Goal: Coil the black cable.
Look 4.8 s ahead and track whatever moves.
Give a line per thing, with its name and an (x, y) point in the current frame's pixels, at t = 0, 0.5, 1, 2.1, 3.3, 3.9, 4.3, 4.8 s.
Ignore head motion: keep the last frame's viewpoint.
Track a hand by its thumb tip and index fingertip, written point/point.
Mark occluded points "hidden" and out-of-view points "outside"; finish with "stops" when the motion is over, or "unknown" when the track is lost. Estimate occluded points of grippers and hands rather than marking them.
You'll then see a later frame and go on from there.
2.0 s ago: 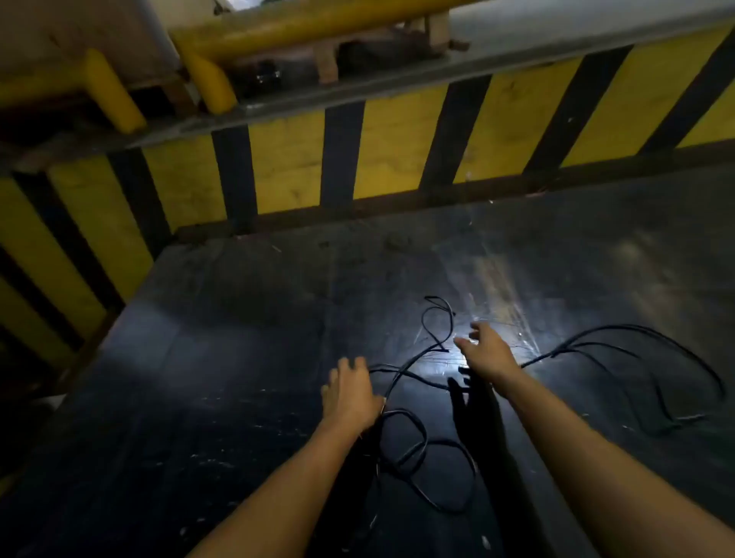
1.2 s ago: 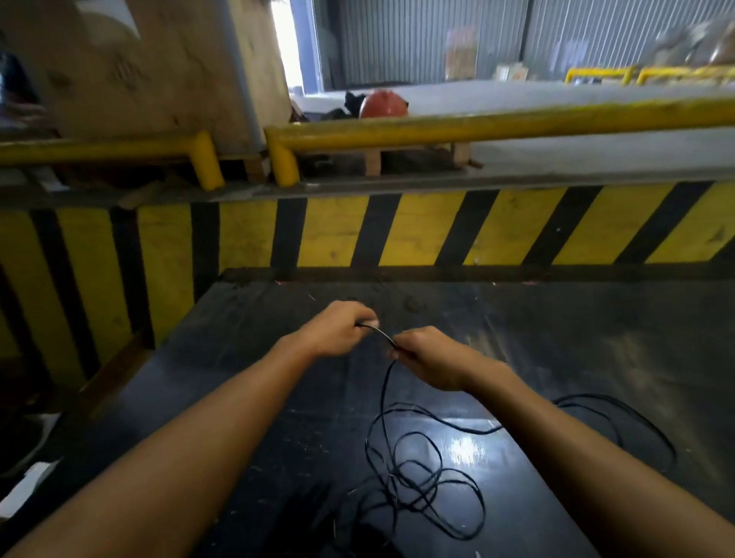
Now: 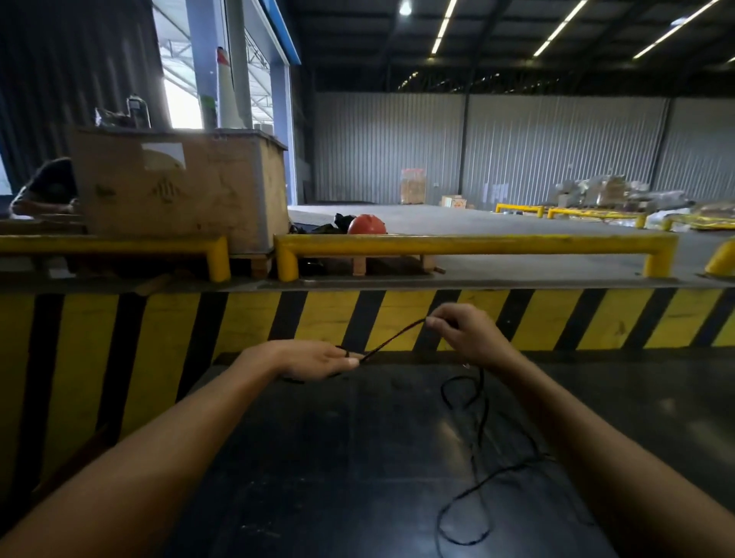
black cable: (473, 403) (450, 437) (438, 408) (384, 382) (396, 308) (389, 293) (365, 316) (400, 299)
left hand: (359, 361)/(356, 368) (376, 277)/(409, 269) (387, 372)/(377, 385) (404, 350)/(429, 356) (404, 265)/(426, 253) (386, 243)/(427, 234) (381, 302)/(391, 309) (388, 254)/(423, 241)
right hand: (426, 318)/(426, 327) (401, 343)/(400, 368) (414, 363)/(408, 363) (444, 287)/(442, 297) (370, 395)/(377, 412) (407, 334)/(398, 362) (421, 321)/(417, 324) (381, 362)/(377, 388)

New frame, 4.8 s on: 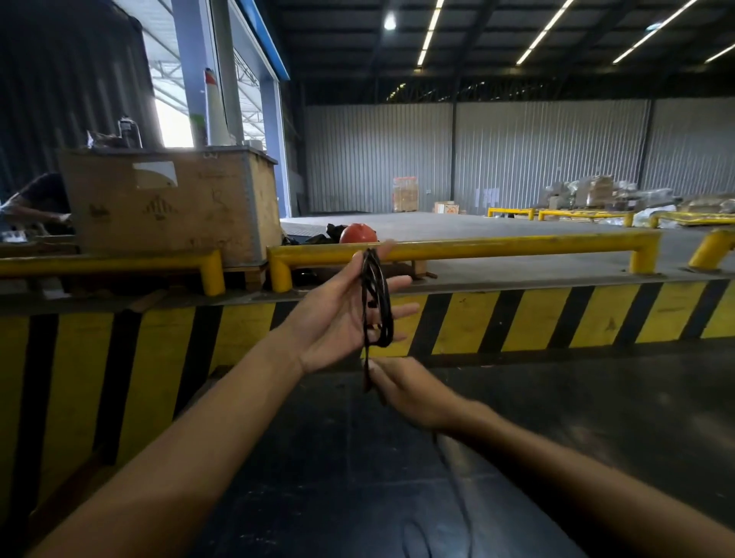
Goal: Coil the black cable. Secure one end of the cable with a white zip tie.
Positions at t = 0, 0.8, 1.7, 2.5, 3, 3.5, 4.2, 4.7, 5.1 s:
black cable: (376, 299) (361, 263) (373, 279) (367, 316) (405, 423) (445, 466) outside outside (416, 542)
white zip tie: hidden hidden hidden hidden hidden outside outside outside (450, 485)
left hand: (364, 259)/(397, 245) (339, 218)/(377, 202) (352, 238)/(387, 225) (356, 271)/(400, 262) (423, 364)/(443, 394) (457, 391)/(451, 460) outside outside (447, 477)/(426, 510)
right hand: (365, 361)/(361, 386) (373, 345)/(372, 370) (364, 382)/(364, 403) (404, 381)/(402, 399) (417, 394)/(422, 402) (461, 413)/(454, 433) outside outside (450, 481)/(449, 493)

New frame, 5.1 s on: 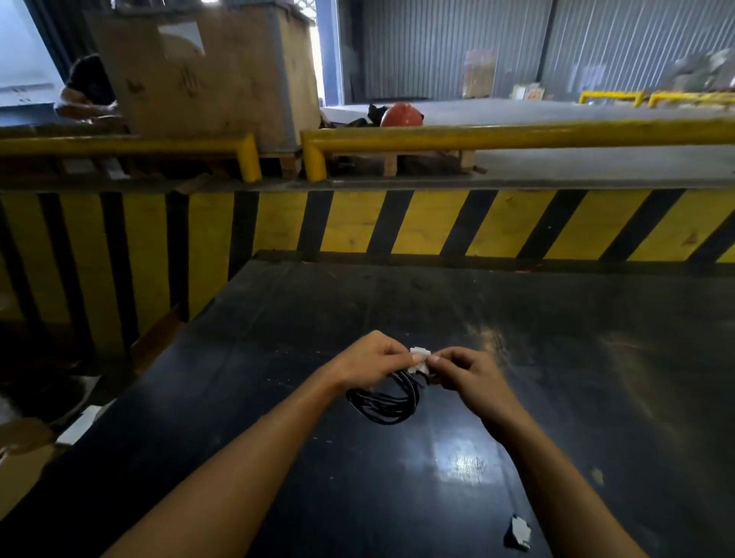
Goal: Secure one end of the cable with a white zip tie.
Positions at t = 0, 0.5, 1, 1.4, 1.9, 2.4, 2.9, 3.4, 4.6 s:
black cable: (385, 399) (395, 367) (395, 356) (389, 352) (383, 347) (376, 321) (382, 325) (389, 310) (411, 305)
white zip tie: (419, 359) (424, 302) (431, 295) (424, 288) (448, 251) (413, 262) (408, 265) (395, 240) (428, 243)
left hand: (424, 354)/(398, 377) (433, 317)/(424, 344) (441, 319)/(439, 335) (436, 314)/(433, 331) (426, 304)/(419, 321) (405, 268)/(416, 255) (412, 278)/(410, 288) (402, 254)/(404, 269) (419, 239)/(438, 259)
right hand: (427, 358)/(424, 367) (435, 308)/(436, 312) (444, 309)/(436, 281) (440, 291)/(430, 284) (468, 246)/(456, 250) (429, 264)/(426, 260) (418, 267)/(414, 275) (398, 308)/(397, 293) (431, 262)/(426, 258)

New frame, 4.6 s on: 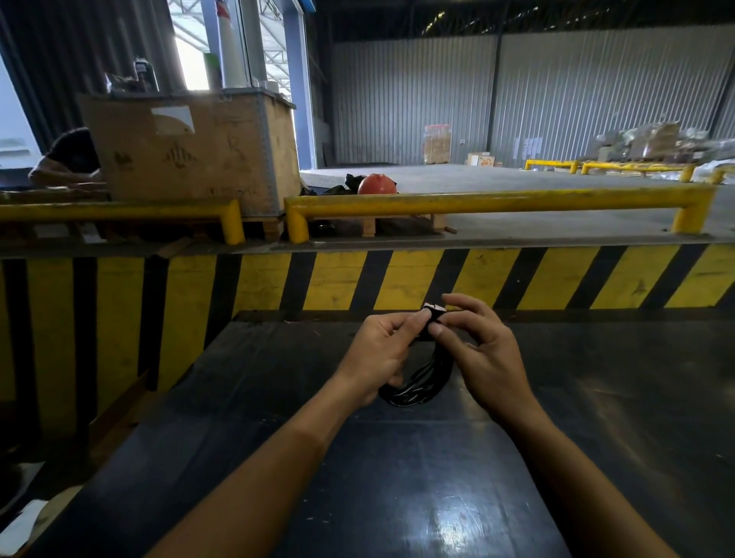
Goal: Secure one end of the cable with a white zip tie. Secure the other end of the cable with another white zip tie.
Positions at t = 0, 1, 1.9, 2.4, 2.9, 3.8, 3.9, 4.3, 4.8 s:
black cable: (418, 370) (418, 448) (431, 541) (431, 518) (444, 424) (446, 397) (450, 396) (468, 389) (440, 358)
white zip tie: (433, 314) (424, 408) (455, 528) (464, 473) (473, 415) (478, 396) (482, 394) hidden hidden
white zip tie: hidden outside outside outside (475, 390) (467, 364) (469, 358) (495, 317) (459, 335)
left hand: (421, 309)/(440, 326) (421, 379)/(422, 402) (425, 526)/(421, 507) (431, 504)/(420, 469) (444, 400)/(450, 388) (448, 365)/(460, 368) (450, 362)/(462, 365) (463, 350)/(474, 354) (425, 338)/(429, 335)
right hand: (434, 329)/(429, 325) (430, 413)/(435, 389) outside outside (476, 393)/(479, 380) (465, 364)/(461, 361) (469, 356)/(464, 355) (495, 309)/(496, 314) (462, 343)/(462, 332)

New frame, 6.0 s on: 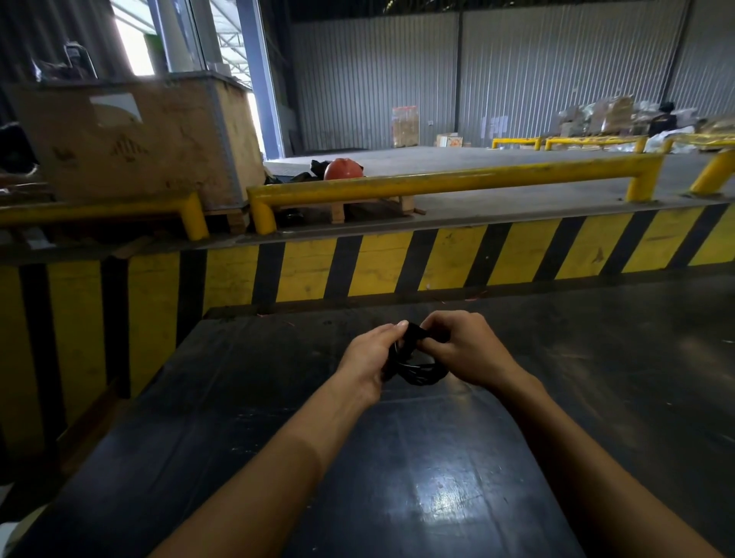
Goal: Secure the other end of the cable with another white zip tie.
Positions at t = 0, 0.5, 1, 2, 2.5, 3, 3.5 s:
black cable: (418, 358) (407, 365) (404, 369) (399, 372) (417, 366) (423, 421) (416, 476)
white zip tie: hidden hidden hidden hidden (432, 357) (448, 401) (436, 467)
white zip tie: (415, 334) (407, 350) (401, 357) (401, 367) (404, 393) (391, 433) (391, 475)
left hand: (406, 325)/(413, 329) (407, 341)/(410, 345) (401, 347)/(405, 354) (403, 357)/(415, 364) (407, 370)/(417, 367) (399, 406)/(415, 394) (400, 481)/(397, 467)
right hand: (415, 338)/(413, 335) (410, 356)/(412, 350) (407, 378)/(407, 362) (407, 380)/(404, 372) (411, 408)/(406, 399) (451, 395)/(436, 411) (438, 464)/(431, 476)

